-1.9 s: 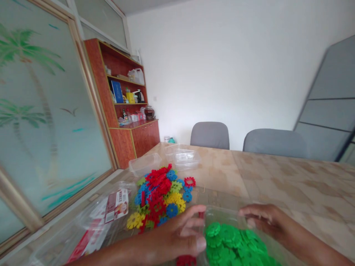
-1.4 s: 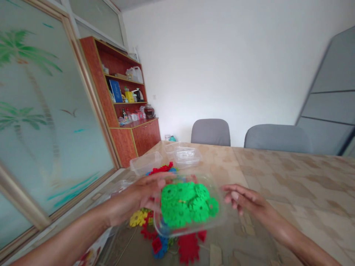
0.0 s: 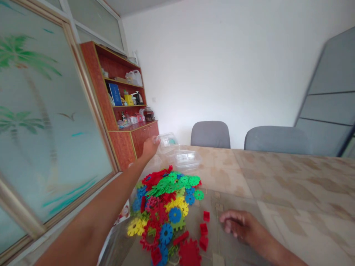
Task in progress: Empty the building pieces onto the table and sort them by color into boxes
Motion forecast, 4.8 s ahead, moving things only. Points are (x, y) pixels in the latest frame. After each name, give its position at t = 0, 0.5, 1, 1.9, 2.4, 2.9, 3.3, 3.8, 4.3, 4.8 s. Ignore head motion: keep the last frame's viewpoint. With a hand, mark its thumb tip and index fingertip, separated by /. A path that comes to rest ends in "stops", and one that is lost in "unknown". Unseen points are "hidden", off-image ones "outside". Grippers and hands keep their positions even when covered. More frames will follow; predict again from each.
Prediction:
clear plastic box: (161, 151) (167, 146) stops
pile of colorful building pieces: (165, 211) (165, 211) (168, 211) (181, 217) (176, 221) (171, 221) (179, 224) (179, 219) (181, 225) (182, 215)
right hand: (222, 222)/(221, 228) (223, 212)/(219, 214) (191, 182)/(191, 174) (236, 205)/(233, 206) (169, 194)/(166, 184) (165, 208)/(166, 202) (178, 209)/(178, 207) (145, 221)/(144, 207) (175, 197)/(175, 198) (154, 186)/(156, 175)

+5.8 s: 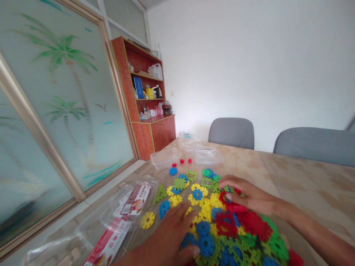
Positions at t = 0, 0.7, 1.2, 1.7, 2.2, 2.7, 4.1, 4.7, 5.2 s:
pile of colorful building pieces: (216, 222) (205, 213) (212, 211) (212, 207) (226, 229) (257, 256) (239, 242) outside outside
left hand: (193, 256)/(198, 216) (170, 237)/(169, 204) (184, 236)/(188, 211) (181, 186)/(179, 173) (213, 206)/(208, 185) (223, 249)/(235, 233) (195, 198)/(188, 183) (235, 223)/(242, 217) (221, 229)/(225, 206)
right hand: (226, 196)/(218, 192) (170, 177)/(171, 167) (179, 179)/(183, 180) (177, 168)/(178, 163) (208, 189)/(206, 189) (290, 229)/(275, 226) (205, 190)/(203, 186) (344, 252)/(324, 239) outside/(314, 239)

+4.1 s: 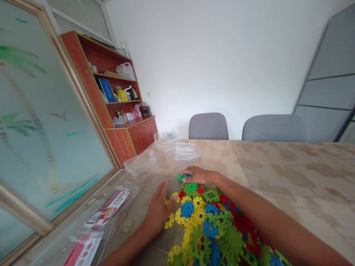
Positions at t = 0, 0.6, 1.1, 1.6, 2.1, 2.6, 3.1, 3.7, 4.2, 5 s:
clear plastic box: (186, 150) (186, 150) (186, 150) (186, 150) (186, 150) (186, 150) (186, 150) (186, 150) (185, 149) (199, 157)
clear plastic box: (186, 155) (186, 155) (186, 155) (186, 155) (186, 155) (186, 155) (186, 155) (186, 155) (186, 155) (200, 163)
pile of colorful building pieces: (211, 225) (228, 247) (225, 260) (222, 249) (228, 252) (227, 240) (218, 229) (216, 220) stops
left hand: (173, 196)/(167, 183) (205, 210)/(212, 203) (190, 220)/(195, 197) outside outside/(200, 249) outside/(211, 239) (206, 188)/(209, 183) (185, 170)/(189, 159) (181, 157)/(185, 158) (196, 168)/(196, 160)
right hand: (180, 186)/(180, 183) (282, 208)/(273, 202) (280, 251)/(259, 206) outside outside/(293, 244) (274, 238)/(261, 216) (224, 185)/(215, 184) (235, 194)/(224, 194) (236, 190)/(230, 198) (230, 182)/(224, 180)

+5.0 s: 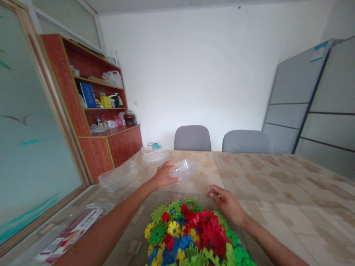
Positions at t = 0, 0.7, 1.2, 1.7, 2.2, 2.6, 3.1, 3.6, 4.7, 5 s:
clear plastic box: (154, 154) (154, 154) (154, 154) (154, 154) (154, 154) (154, 154) (154, 154) (154, 154) (170, 159) (186, 172)
clear plastic box: (155, 159) (155, 159) (155, 159) (155, 159) (155, 159) (155, 159) (155, 159) (155, 159) (171, 165) (186, 178)
clear plastic box: (182, 169) (187, 172) (217, 159) (222, 188) (222, 190) (222, 190) (222, 187) stops
clear plastic box: (183, 174) (186, 178) (196, 178) (199, 168) (205, 168) (209, 167) (214, 164) stops
left hand: (178, 180)/(179, 172) (179, 183)/(181, 169) (189, 178)/(186, 164) (193, 166)/(190, 163) unknown
right hand: (209, 193)/(204, 191) (192, 179)/(191, 172) (230, 171)/(226, 167) (232, 202)/(227, 202) (242, 188)/(239, 186) (246, 191)/(239, 185) (235, 177)/(230, 171) (219, 178)/(216, 177) (218, 171)/(213, 171) (210, 177)/(205, 178)

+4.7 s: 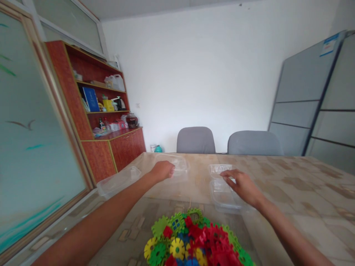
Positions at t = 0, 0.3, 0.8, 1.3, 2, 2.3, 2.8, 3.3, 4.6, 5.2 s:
clear plastic box: (172, 165) (190, 180) (189, 184) (185, 184) (175, 160) (172, 163) (178, 168) (188, 177) stops
clear plastic box: (173, 171) (190, 186) (189, 189) (183, 189) stops
frosted clear plastic box: (119, 182) (119, 182) (119, 182) (119, 182) (119, 182) (119, 182) (119, 182) (119, 182) (120, 180) (194, 201)
left hand: (174, 174)/(172, 171) (188, 198)/(189, 189) (174, 177)/(172, 173) (173, 174)/(171, 170) (166, 157)/(163, 155) (165, 159)/(163, 158) unknown
right hand: (225, 178)/(219, 177) (217, 185)/(211, 186) (216, 187)/(209, 187) (208, 176)/(206, 178) (203, 155)/(201, 154) (234, 170)/(231, 169) (236, 177)/(232, 173) (234, 175)/(231, 172) (242, 186)/(238, 188) (218, 221)/(206, 215)

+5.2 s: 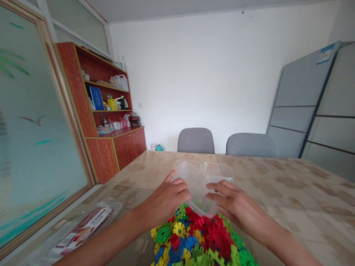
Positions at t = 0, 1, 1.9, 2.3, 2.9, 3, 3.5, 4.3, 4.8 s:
clear plastic box: (185, 182) (185, 182) (198, 183) (199, 184) (199, 184) (199, 184) (200, 182) (199, 185) (198, 187)
clear plastic box: (222, 189) (222, 189) (235, 190) (234, 189) (234, 191) (234, 191) (234, 189) (233, 189) (234, 192)
frosted clear plastic box: (195, 189) hidden (168, 177) stops
right hand: (215, 205)/(205, 201) (241, 183)/(239, 178) (251, 183)/(247, 178) (248, 181)/(243, 175) (243, 189)/(236, 189) (243, 186)/(235, 184) (225, 182)/(225, 177) (232, 178)/(227, 176) (237, 188)/(232, 188)

